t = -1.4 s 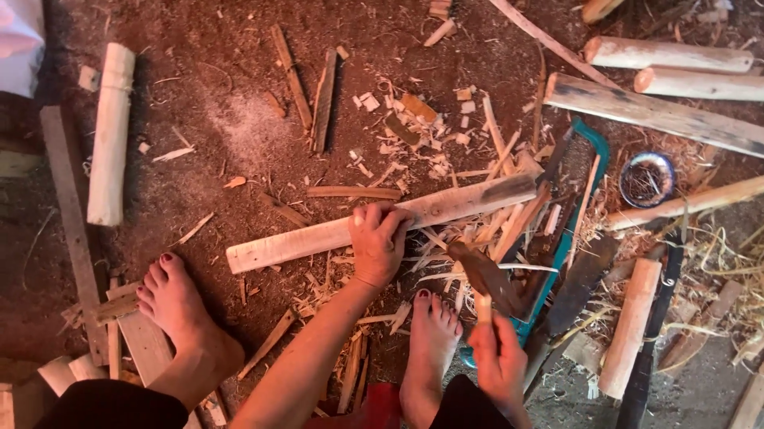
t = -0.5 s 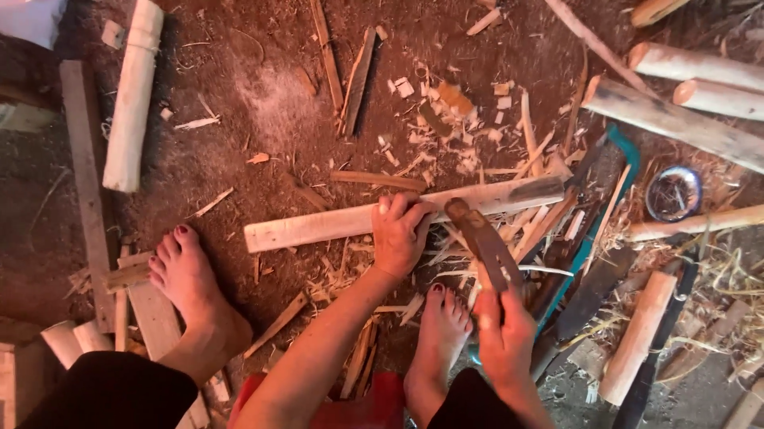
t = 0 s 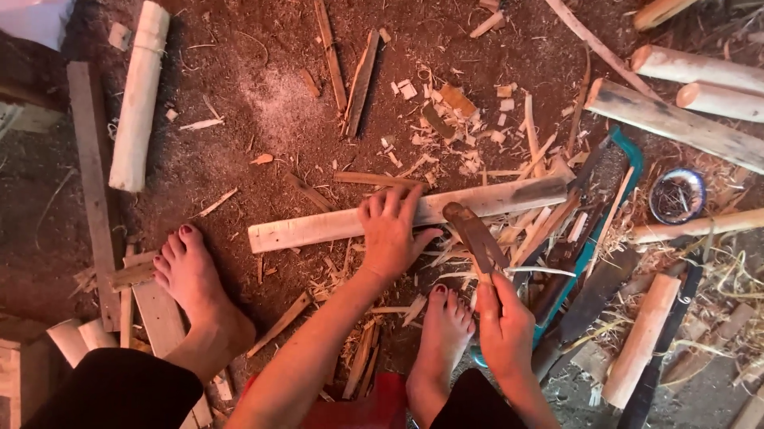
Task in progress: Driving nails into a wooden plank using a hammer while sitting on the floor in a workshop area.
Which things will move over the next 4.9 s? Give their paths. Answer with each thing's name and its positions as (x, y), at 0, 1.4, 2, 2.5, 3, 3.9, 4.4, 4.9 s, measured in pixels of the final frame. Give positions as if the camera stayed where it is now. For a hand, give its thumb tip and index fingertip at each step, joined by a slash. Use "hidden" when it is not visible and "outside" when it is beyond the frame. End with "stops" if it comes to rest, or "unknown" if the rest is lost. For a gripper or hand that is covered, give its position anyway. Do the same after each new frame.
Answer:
claw hammer: (488, 284) (529, 316) (602, 364) stops
flat pale wooden plank: (407, 214) (411, 215) (426, 214) stops
left hand: (439, 228)/(422, 189) (425, 229)/(423, 188) (458, 220)/(448, 183) (462, 221)/(441, 184) (461, 224)/(441, 185) (452, 224)/(445, 189) stops
right hand: (483, 294)/(483, 284) (524, 335)/(528, 320) (615, 322)/(617, 321) (700, 217)/(694, 208) (708, 210)/(712, 192) (695, 203)/(700, 196) (697, 200)/(705, 195) (714, 204)/(718, 197)

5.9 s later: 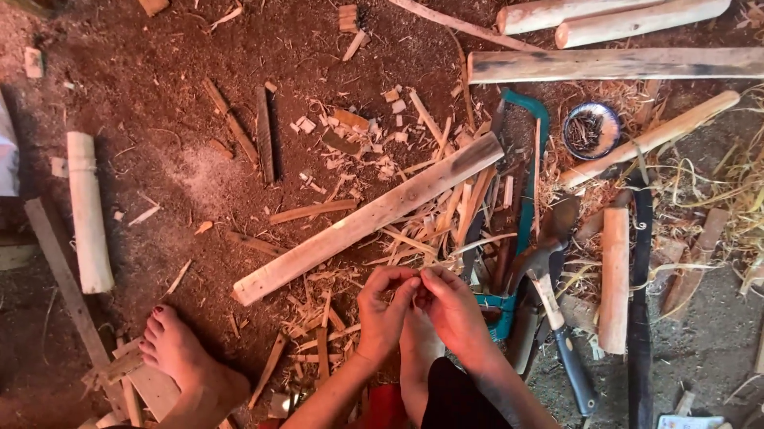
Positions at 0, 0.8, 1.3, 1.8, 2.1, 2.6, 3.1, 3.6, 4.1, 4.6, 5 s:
claw hammer: (554, 317) (554, 317) (546, 305) (554, 305) (489, 294) (403, 266) (405, 266) (395, 272) (386, 267) (387, 264) (391, 258)
flat pale wooden plank: (369, 219) (369, 219) (365, 220) (362, 221) (362, 221) (357, 224) stops
small metal nail: (419, 275) (372, 228) (372, 219) (371, 218) (374, 218) (371, 220) (367, 220) (370, 221) (367, 223) (370, 224) hidden
left hand: (419, 283)/(418, 275) (373, 232)/(373, 228) (373, 218)/(370, 217) (373, 217)/(370, 217) (375, 217)/(372, 216) (374, 219)/(369, 214) (370, 222)/(368, 216) (371, 221)/(368, 218) (370, 222)/(369, 221) (371, 225)/(370, 223) (370, 232)/(349, 208)
right hand: (429, 275)/(422, 275) (551, 317)/(568, 309) (544, 311)/(557, 298) (554, 322)/(543, 323) (492, 312)/(483, 305) (417, 284)/(415, 273) (426, 282)/(426, 278) (416, 283)/(418, 276) (412, 281)/(412, 273) (415, 279)/(414, 273) (420, 277)/(418, 272)

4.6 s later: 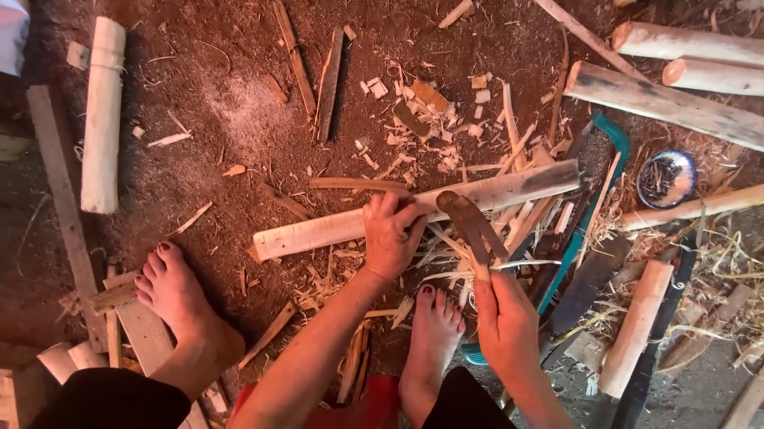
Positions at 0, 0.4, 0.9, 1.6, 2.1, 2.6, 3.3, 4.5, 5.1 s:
claw hammer: (483, 276) (486, 269) (483, 273) (473, 266) (476, 285) (467, 266) (575, 341) (569, 347) (569, 347)
left hand: (430, 212)/(430, 210) (425, 219)/(413, 188) (423, 218)/(414, 189) (435, 220)/(414, 191) (434, 219)/(413, 190) (433, 218)/(414, 190) (440, 213)/(427, 176) (436, 210)/(421, 182) (434, 213)/(416, 187)
right hand: (479, 288)/(479, 281) (483, 287)/(480, 280) (481, 292)/(479, 285) (471, 285)/(472, 281) (470, 292)/(471, 282) (470, 284)/(472, 281) (569, 346)/(583, 346) (703, 197)/(706, 184) (707, 193)/(709, 189)

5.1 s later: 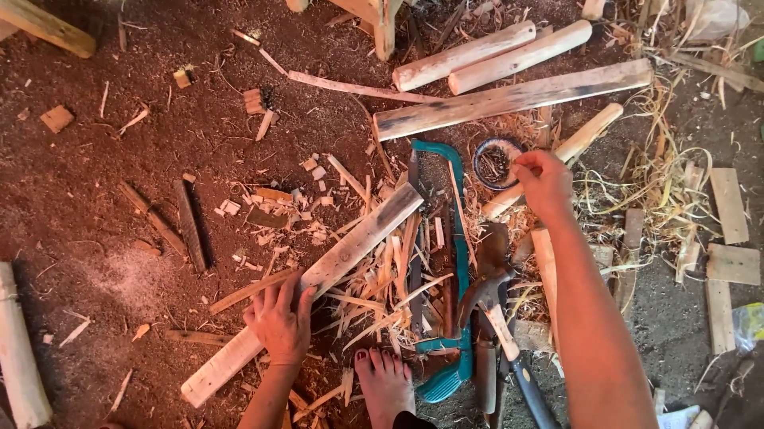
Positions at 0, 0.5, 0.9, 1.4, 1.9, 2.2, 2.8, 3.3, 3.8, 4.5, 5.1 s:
claw hammer: (509, 348) (509, 348) (509, 348) (509, 348) (509, 348) (497, 333) (503, 330) (383, 328) (361, 312) (358, 307) (364, 303)
flat pale wooden plank: (304, 293) (316, 280) (316, 262) stops
small metal nail: (514, 166) (530, 175) (437, 245) (338, 326) (319, 262) (322, 262) (323, 264) (319, 266) (317, 268) hidden hidden
left hand: (317, 289)/(300, 272) (322, 297)/(295, 271) (324, 283)/(299, 257) (338, 334)/(340, 328) (317, 264)/(319, 262) (319, 263)/(318, 259) (323, 264)/(319, 262) (323, 267)/(319, 262) (320, 268)/(317, 265) (324, 279)/(303, 255) (318, 278)/(302, 257)
right hand: (516, 170)/(516, 166) (530, 182)/(531, 172) (438, 242)/(440, 236) (345, 339)/(339, 310) (493, 338)/(503, 321) (486, 333)/(500, 323) (493, 339)/(494, 339) (367, 333)/(359, 318) (352, 321)/(349, 320) (350, 307)/(353, 318) (355, 310)/(354, 317)

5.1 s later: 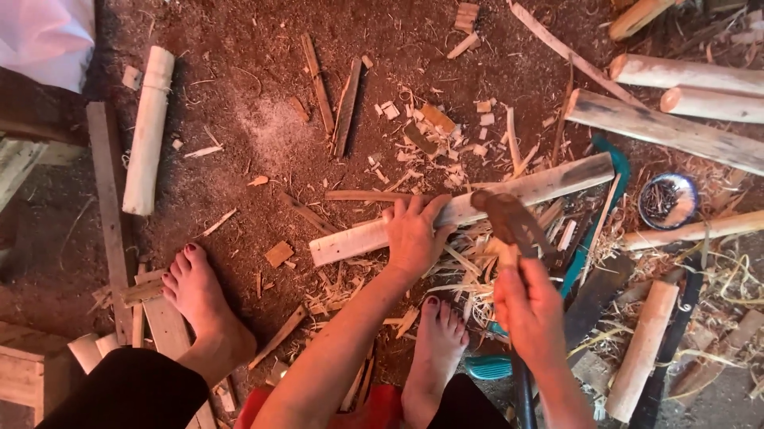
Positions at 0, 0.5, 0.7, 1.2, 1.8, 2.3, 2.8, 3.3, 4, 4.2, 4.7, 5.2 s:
claw hammer: (511, 272) (489, 267) (499, 277) (541, 320) (571, 353) (571, 353) (571, 353) (571, 353) (571, 353) (571, 353) (560, 343) (559, 341)
flat pale wooden plank: (462, 209) (460, 211) (459, 212) (464, 209) (465, 215) (462, 215) (465, 215) (468, 217) (479, 209) (479, 209) (477, 206) (473, 204)
small metal nail: hidden hidden hidden hidden hidden hidden hidden (682, 221) (498, 300) (451, 233) (444, 213) (441, 215)
left hand: (447, 223)/(446, 196) (448, 222)/(446, 196) (448, 224)/(445, 197) (452, 226)/(450, 193) (460, 229)/(457, 196) (453, 228)/(449, 197) (456, 229)/(451, 197) (459, 228)/(452, 201) (489, 298)/(497, 297) (450, 236)/(453, 232) (446, 215)/(444, 212) (442, 213)/(441, 210)
right hand: (500, 274)/(495, 279) (482, 271)/(478, 271) (484, 278)/(482, 271) (533, 326)/(537, 319) (701, 235)/(700, 231) (678, 198)/(688, 188) (668, 187)/(672, 187) (690, 213)/(691, 208) (504, 311)/(495, 303) (555, 330)/(563, 320) (541, 339)/(557, 323) (545, 345)/(546, 334)

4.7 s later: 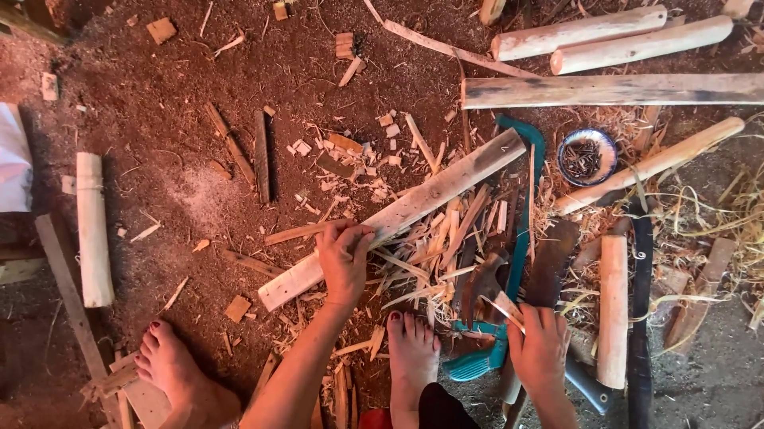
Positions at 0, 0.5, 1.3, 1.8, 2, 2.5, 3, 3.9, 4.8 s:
claw hammer: (525, 327) (513, 326) (421, 278) (418, 272) (421, 282) (403, 275) (413, 266) (535, 315) (535, 325)
flat pale wooden plank: (393, 219) (389, 218) (383, 219) (384, 217) (383, 220) (382, 220) (383, 212) (393, 216) (408, 211)
left hand: (375, 234)/(374, 231) (372, 233)/(370, 230) (368, 235)/(369, 232) (375, 242)/(355, 217) (372, 242)/(354, 219) (370, 243)/(352, 219) (367, 240)/(351, 216) (381, 242)/(369, 211) (395, 239)/(383, 209)
right hand: (508, 327)/(520, 308) (502, 333)/(502, 321) (411, 286)/(413, 287) (413, 284)/(413, 273) (413, 288)/(413, 279) (406, 289)/(406, 277) (411, 283)/(407, 266) (516, 319)/(518, 294) (593, 161)/(594, 157)

